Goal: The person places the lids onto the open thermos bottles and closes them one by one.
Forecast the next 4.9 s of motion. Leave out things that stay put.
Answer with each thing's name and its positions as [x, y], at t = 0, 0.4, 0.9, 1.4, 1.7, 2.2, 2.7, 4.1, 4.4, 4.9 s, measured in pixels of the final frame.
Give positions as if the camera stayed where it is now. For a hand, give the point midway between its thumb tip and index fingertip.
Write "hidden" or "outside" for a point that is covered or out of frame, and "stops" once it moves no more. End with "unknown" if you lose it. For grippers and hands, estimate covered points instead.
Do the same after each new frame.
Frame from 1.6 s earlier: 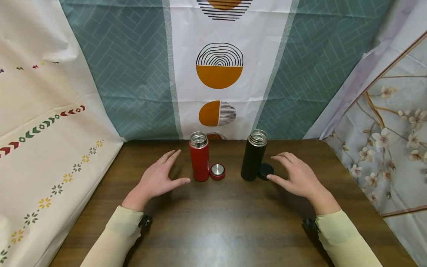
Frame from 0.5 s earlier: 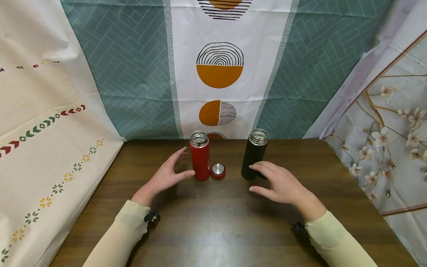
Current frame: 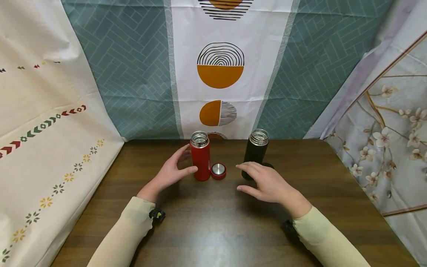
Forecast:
left hand: [191, 156] [194, 154] [197, 152] [199, 151] stops
right hand: [236, 178] [225, 178] [217, 174] [214, 170] [212, 169] [210, 168] [210, 170] [212, 172] stops

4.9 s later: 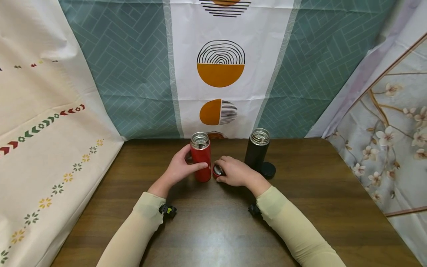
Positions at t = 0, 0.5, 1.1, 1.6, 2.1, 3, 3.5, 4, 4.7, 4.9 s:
red thermos bottle: [202, 159] [201, 161] [201, 165] [205, 170] [208, 174] [216, 182] [220, 184] [223, 185] stops
red thermos lid with steel top: [218, 171] [219, 168] [220, 166] [225, 164] [231, 163] [241, 155] [244, 152] [242, 153] [237, 159] [236, 160]
left hand: [202, 155] [201, 157] [201, 162] [205, 166] [208, 171] [217, 180] [221, 183] [224, 183] [227, 184] [227, 184]
right hand: [214, 172] [214, 170] [216, 168] [220, 166] [225, 164] [235, 158] [238, 154] [235, 156] [229, 163] [228, 164]

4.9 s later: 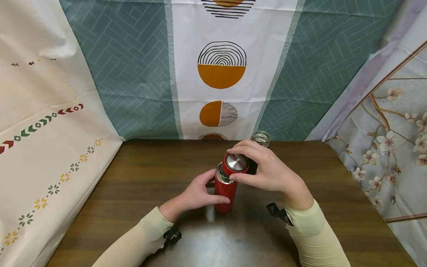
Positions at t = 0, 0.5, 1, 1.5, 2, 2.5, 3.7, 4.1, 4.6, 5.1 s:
red thermos lid with steel top: [236, 163] [235, 164] [232, 165] [231, 165] stops
right hand: [228, 167] [227, 169] [224, 169] [222, 169] [222, 169] [221, 169] [221, 171] [221, 171] stops

